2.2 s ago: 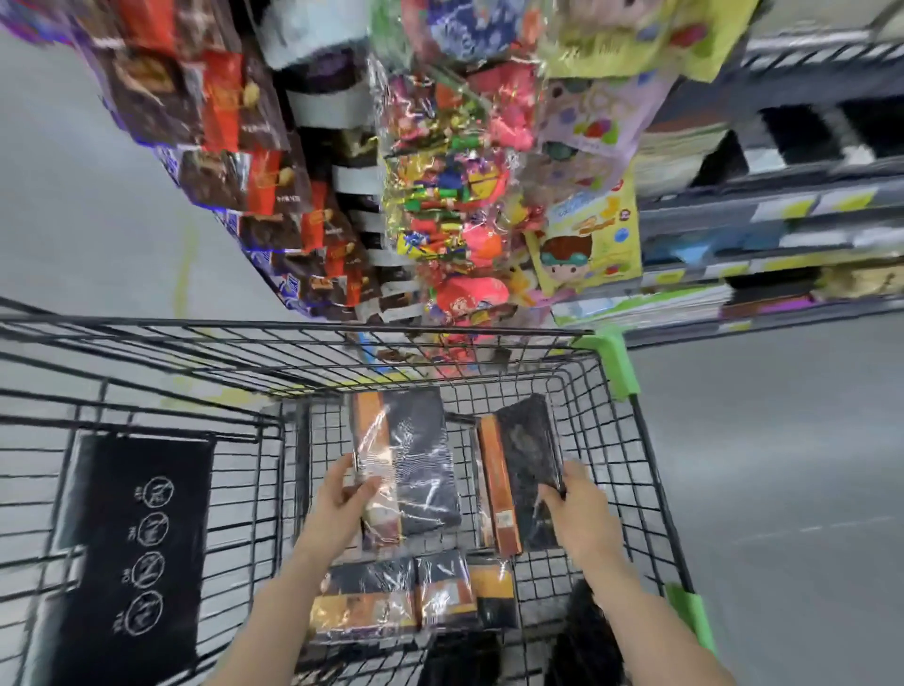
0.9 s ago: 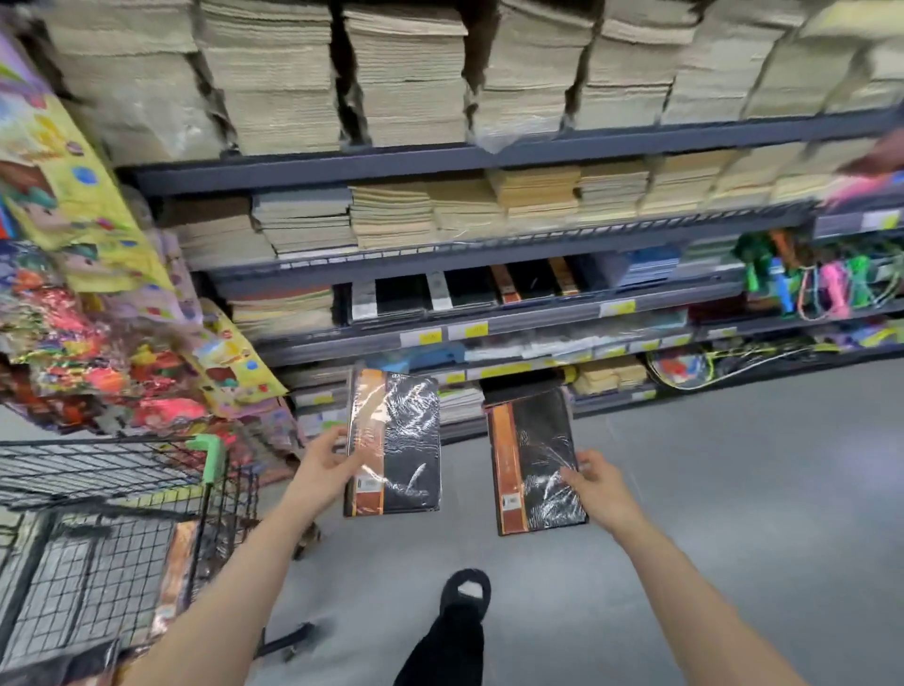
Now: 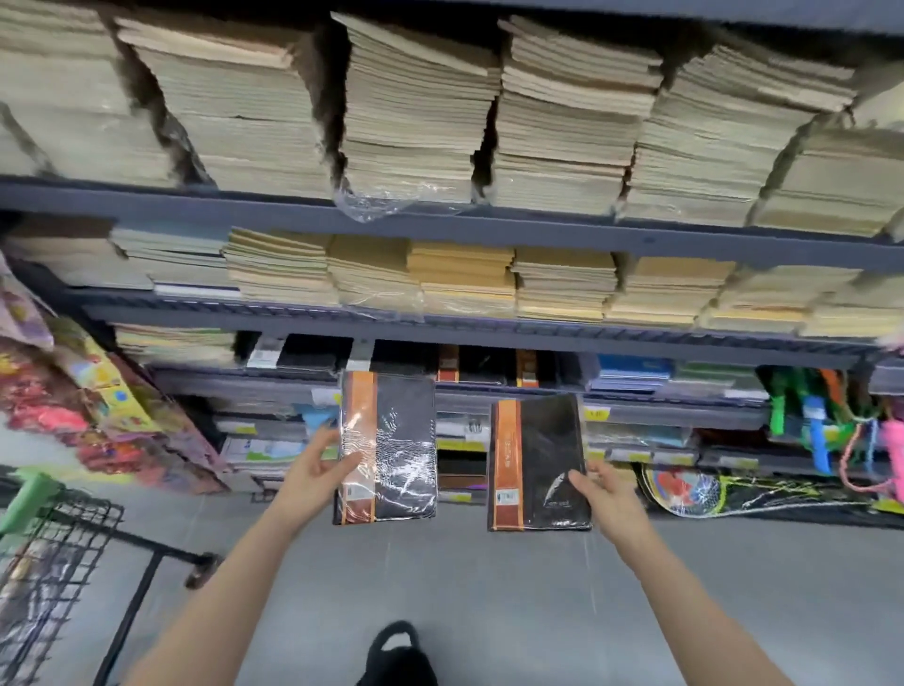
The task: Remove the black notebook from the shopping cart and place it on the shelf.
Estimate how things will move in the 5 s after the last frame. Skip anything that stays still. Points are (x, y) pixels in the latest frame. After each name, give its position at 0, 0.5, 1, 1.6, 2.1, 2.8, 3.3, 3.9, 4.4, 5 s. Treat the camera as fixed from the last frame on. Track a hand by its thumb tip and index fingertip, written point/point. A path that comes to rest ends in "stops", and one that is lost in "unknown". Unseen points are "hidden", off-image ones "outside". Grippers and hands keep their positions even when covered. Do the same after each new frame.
black notebook with orange edge band: (387, 447) (381, 396) (383, 380) (388, 380) (390, 380) (466, 398) (464, 364) stops
black notebook with orange edge band: (538, 463) (496, 388) (479, 368) (474, 364) (469, 366) hidden hidden hidden hidden hidden
left hand: (363, 454)/(354, 439) (361, 406)/(357, 402) (360, 390)/(361, 383) (365, 387)/(368, 380) (373, 388)/(370, 378) (445, 395)/(448, 387) (411, 389)/(410, 372) (415, 398)/(405, 378) (329, 576)/(320, 544) outside
right hand: (569, 471)/(573, 465) (520, 397)/(525, 389) (511, 364)/(507, 372) (478, 374)/(474, 361) (488, 381)/(487, 362) (495, 425)/(502, 399) (488, 372)/(497, 354) (466, 420)/(465, 403) (419, 523)/(413, 513) outside

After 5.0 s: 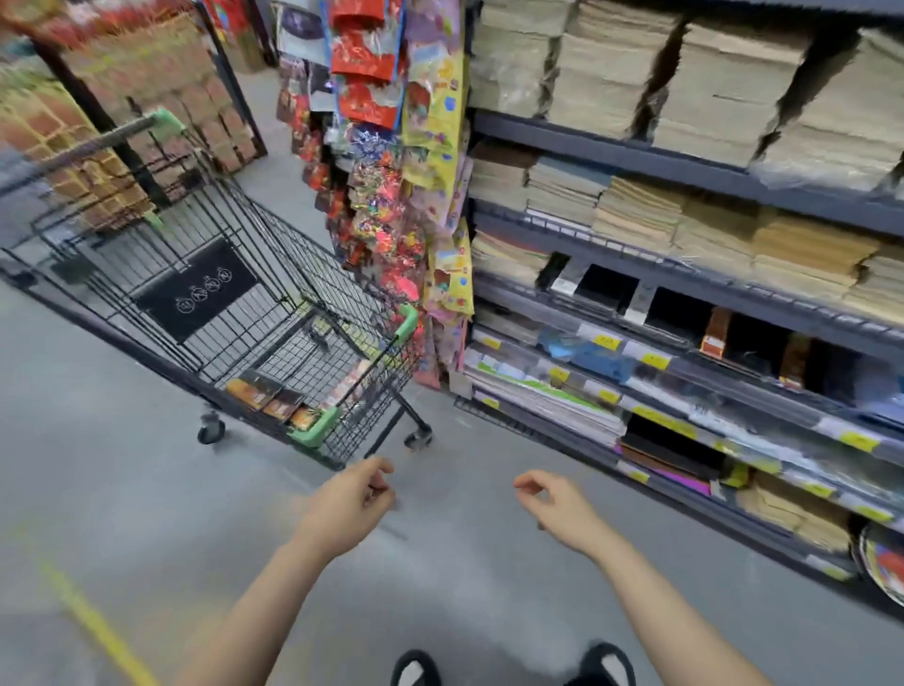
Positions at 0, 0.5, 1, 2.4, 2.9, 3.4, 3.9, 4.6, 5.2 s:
black notebook with orange edge band: (352, 386) (352, 386) (352, 386) (346, 379) (331, 335) (418, 369) (622, 503) (830, 487) (835, 438)
small black notebook with yellow-orange band: (251, 390) (251, 390) (251, 390) (255, 378) (258, 325) (335, 332) (488, 410) (665, 390) (665, 416)
left hand: (391, 488)/(395, 468) (269, 438)/(277, 423) (224, 329)/(231, 317) (258, 366)/(265, 367) (270, 309)/(280, 312) (350, 317)/(365, 312) (512, 395)/(512, 384) (688, 377)/(672, 370) (686, 394)/(670, 383)
right hand: (518, 495)/(512, 489) (411, 442)/(406, 440) (309, 336)/(305, 330) (337, 393)/(347, 400) (328, 344)/(341, 348) (420, 397)/(414, 393) (626, 545)/(631, 539) (867, 524)/(867, 519) (891, 466)/(879, 460)

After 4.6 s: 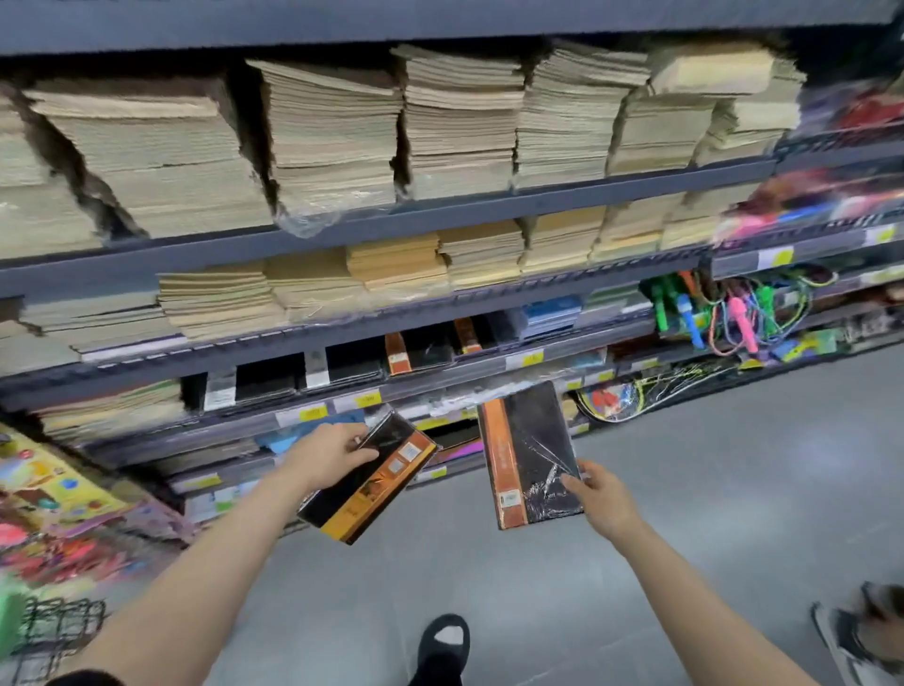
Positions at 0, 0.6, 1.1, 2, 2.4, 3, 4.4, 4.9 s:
black notebook with orange edge band: (531, 455) (516, 400) (437, 361) (416, 348) stops
small black notebook with yellow-orange band: (367, 478) (386, 504) (343, 434) (372, 428) (392, 448) (493, 426) (468, 338) (469, 333)
left hand: (378, 448)/(360, 452) (383, 474)/(368, 464) (339, 412)/(338, 417) (372, 403)/(370, 416) (397, 427)/(379, 433) (463, 416)/(448, 413) (425, 375)/(427, 364) (423, 371)/(422, 357)
right hand: (564, 476)/(562, 471) (550, 409)/(543, 405) (461, 362)/(458, 361) (431, 368)/(433, 341) (436, 415)/(438, 397) (520, 412)/(514, 416) (475, 355)/(470, 340) (478, 366)/(470, 353)

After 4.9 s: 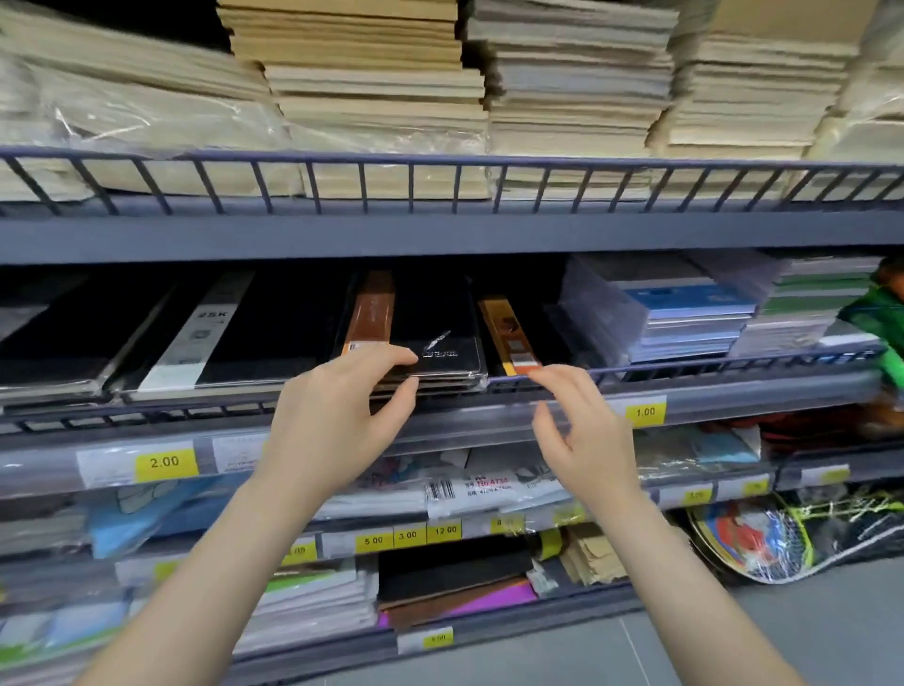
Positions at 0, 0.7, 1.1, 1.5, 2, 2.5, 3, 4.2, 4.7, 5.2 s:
left hand: (410, 377)/(416, 355) (261, 267)/(287, 281) unknown
right hand: (540, 398)/(524, 370) (600, 346)/(559, 320) unknown

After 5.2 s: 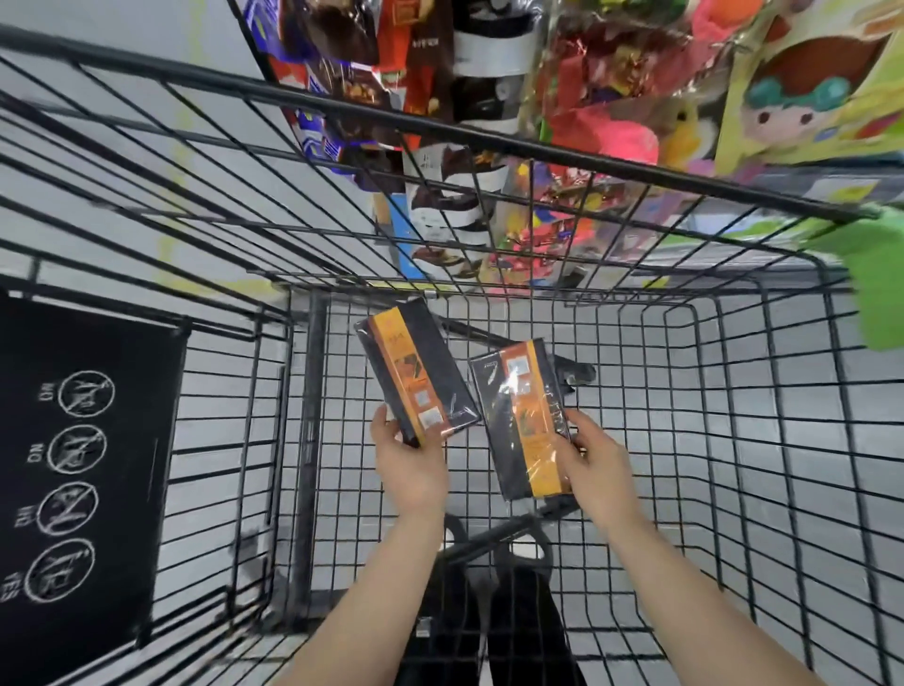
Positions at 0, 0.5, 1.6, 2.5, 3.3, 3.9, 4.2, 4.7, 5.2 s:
small black notebook with yellow-orange band: (418, 372) (436, 397) outside outside outside outside outside outside outside
small black notebook with yellow-orange band: (524, 420) (600, 454) outside outside outside outside outside hidden hidden
left hand: (434, 416)/(395, 403) (399, 433)/(394, 418) outside outside outside outside outside outside outside
right hand: (552, 432)/(553, 407) (641, 460)/(631, 429) outside outside outside outside outside outside outside

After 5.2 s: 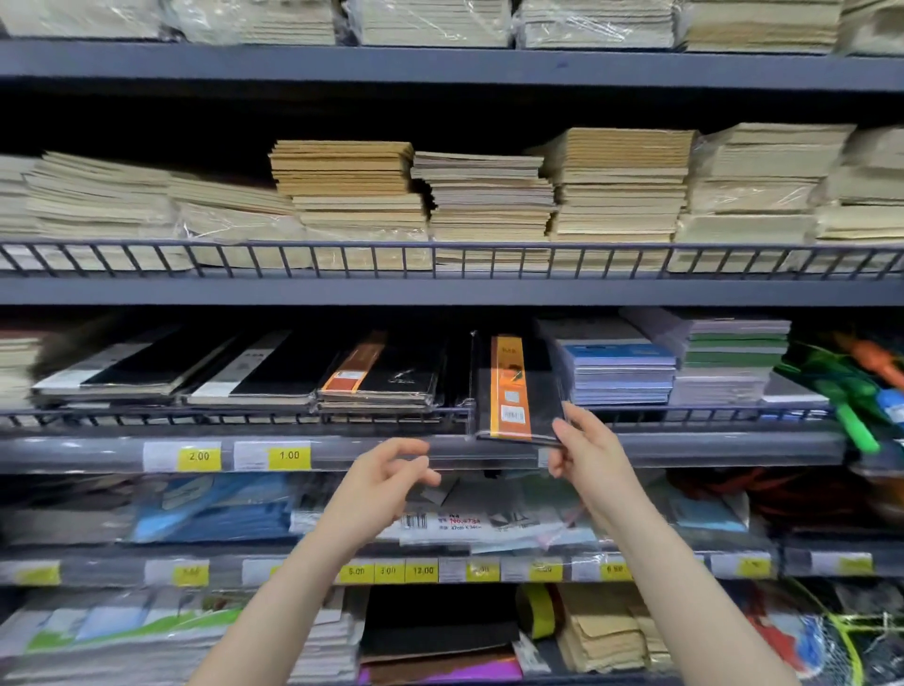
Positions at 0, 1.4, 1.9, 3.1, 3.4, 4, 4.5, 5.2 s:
small black notebook with yellow-orange band: (516, 386) (494, 367) stops
left hand: (422, 450)/(433, 441) (473, 452)/(467, 403) (486, 432)/(465, 374) (495, 444)/(486, 417) (491, 458)/(484, 437) (334, 402)/(320, 380) (336, 382)/(327, 373) (331, 408)/(311, 376)
right hand: (554, 420)/(556, 398) (515, 425)/(520, 387) (522, 408)/(531, 372) (522, 411)/(522, 380) (516, 416)/(527, 378) (418, 403)/(427, 379) (429, 386)/(430, 370) (415, 400)/(431, 354)

